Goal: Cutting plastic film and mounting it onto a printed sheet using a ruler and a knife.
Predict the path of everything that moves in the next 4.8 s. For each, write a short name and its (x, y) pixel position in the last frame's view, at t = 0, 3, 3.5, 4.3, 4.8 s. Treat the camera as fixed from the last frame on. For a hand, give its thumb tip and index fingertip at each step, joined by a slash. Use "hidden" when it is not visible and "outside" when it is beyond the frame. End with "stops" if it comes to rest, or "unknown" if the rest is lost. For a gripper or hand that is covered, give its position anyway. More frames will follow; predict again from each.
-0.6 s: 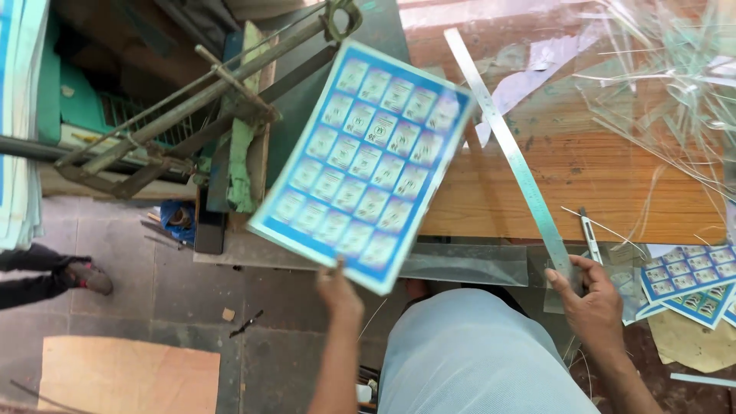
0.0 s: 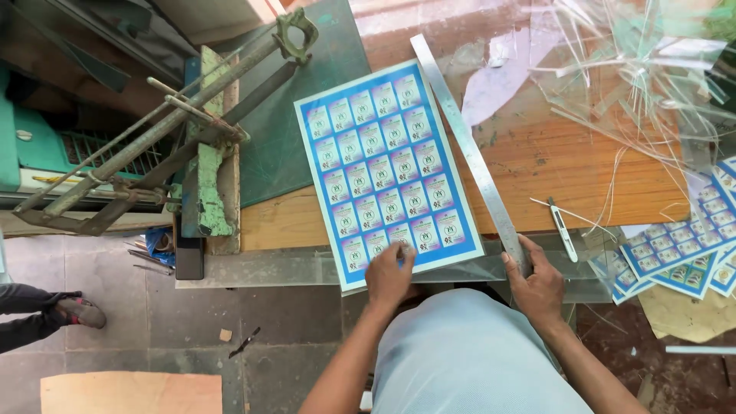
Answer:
blue printed label sheet: (386, 175) (307, 298) (369, 219) (398, 198) (398, 198)
long steel ruler: (470, 155) hidden hidden (459, 182) (455, 169)
left hand: (416, 251)/(407, 253) outside/(138, 408) (365, 247)/(359, 252) (453, 159)/(433, 116) (456, 167)/(421, 110)

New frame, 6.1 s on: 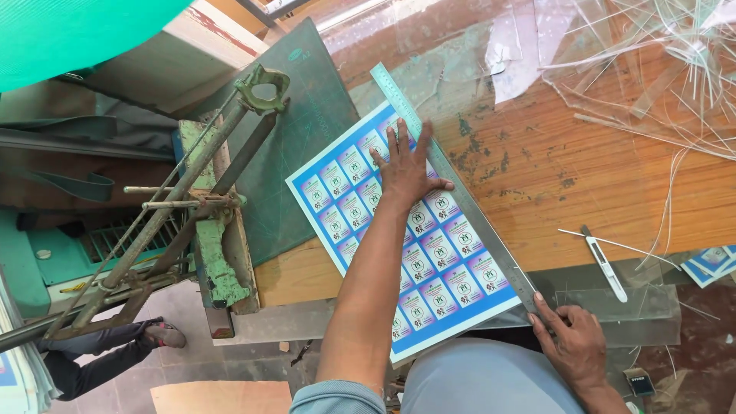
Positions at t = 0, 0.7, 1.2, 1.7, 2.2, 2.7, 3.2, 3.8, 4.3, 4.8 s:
long steel ruler: (458, 193) (455, 193) (452, 192) (455, 191) (456, 190) (458, 194) (462, 207) stops
white utility knife: (605, 267) (605, 267) (605, 267) (605, 267) (605, 267) (605, 267) (603, 267) (507, 219) (414, 123) (411, 119)
left hand: (455, 192)/(420, 122) (456, 195)/(419, 125) (455, 194)/(412, 125) (458, 191)/(410, 125) (458, 191)/(413, 126) (462, 203)/(419, 139) (464, 213)/(419, 138) (462, 219)/(416, 149) stops
right hand: (532, 319)/(536, 295) (533, 321)/(536, 296) (534, 319)/(536, 297) (536, 320)/(538, 298) (535, 320)/(537, 297) (535, 323)/(537, 300) (604, 280)/(625, 269) (499, 220)/(500, 196) (411, 130)/(406, 113) (412, 133)/(409, 114)

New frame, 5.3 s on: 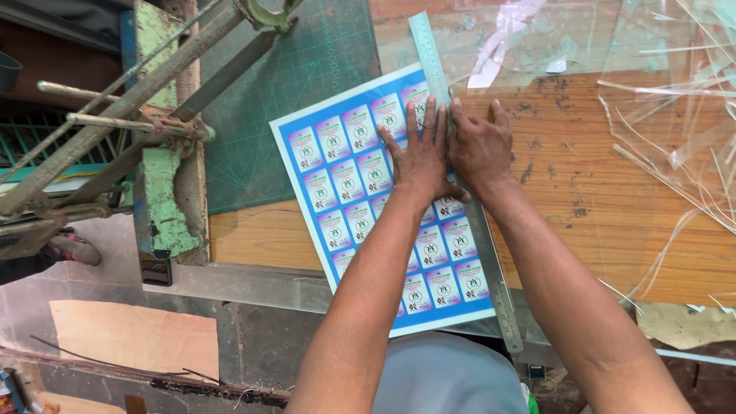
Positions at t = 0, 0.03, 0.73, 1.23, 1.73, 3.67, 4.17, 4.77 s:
blue printed label sheet: (383, 207) (383, 207) (383, 207) (383, 207) (383, 207) (383, 207) (427, 188) (412, 123)
long steel ruler: (466, 184) (466, 184) (466, 184) (466, 184) (466, 184) hidden hidden (389, 151)
white utility knife: (453, 106) (455, 110) (495, 244) (518, 327) (520, 333) hidden hidden hidden
right hand: (454, 125)/(454, 99) (456, 131)/(456, 105) (495, 262)/(493, 235) (516, 343)/(516, 316) (518, 349)/(518, 322) unknown

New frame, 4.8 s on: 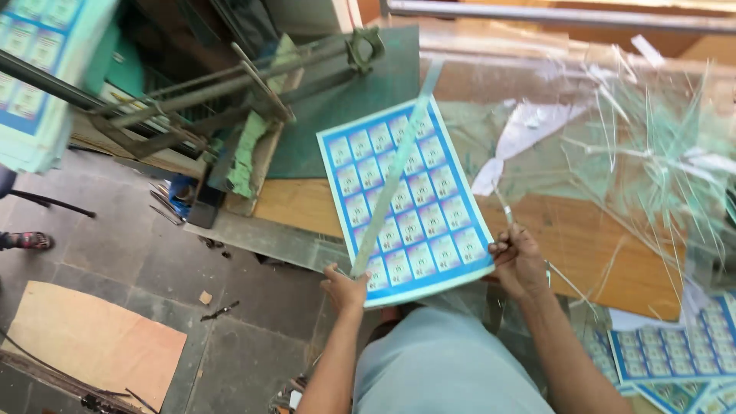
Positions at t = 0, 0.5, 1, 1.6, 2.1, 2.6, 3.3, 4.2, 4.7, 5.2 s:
blue printed label sheet: (403, 201) (390, 190) (384, 185) (380, 193) (375, 189) (377, 184) (387, 189) (394, 184) stops
long steel ruler: (397, 169) (385, 152) (388, 141) (390, 155) (390, 155) (390, 155) (390, 155) (390, 155) (390, 155) (396, 135)
thin clear plastic film strip: (505, 209) (503, 210) (536, 209) (524, 203) (562, 220) (533, 212) (494, 219) (553, 206) (588, 186) (588, 186)
left hand: (367, 278)/(330, 269) (374, 267)/(350, 241) (405, 275)/(367, 224) (436, 275)/(426, 242) (419, 249)/(416, 249) (419, 255)/(416, 255) (481, 261)/(474, 244) (477, 261)/(472, 255) (402, 242)/(394, 225) (372, 243)/(343, 220)
right hand: (516, 229)/(512, 236) (522, 234)/(518, 238) (560, 239)/(560, 240) (528, 251)/(538, 225) (546, 249)/(560, 223) (535, 246)/(540, 248) (494, 246)/(483, 241) (578, 219)/(570, 228) unknown

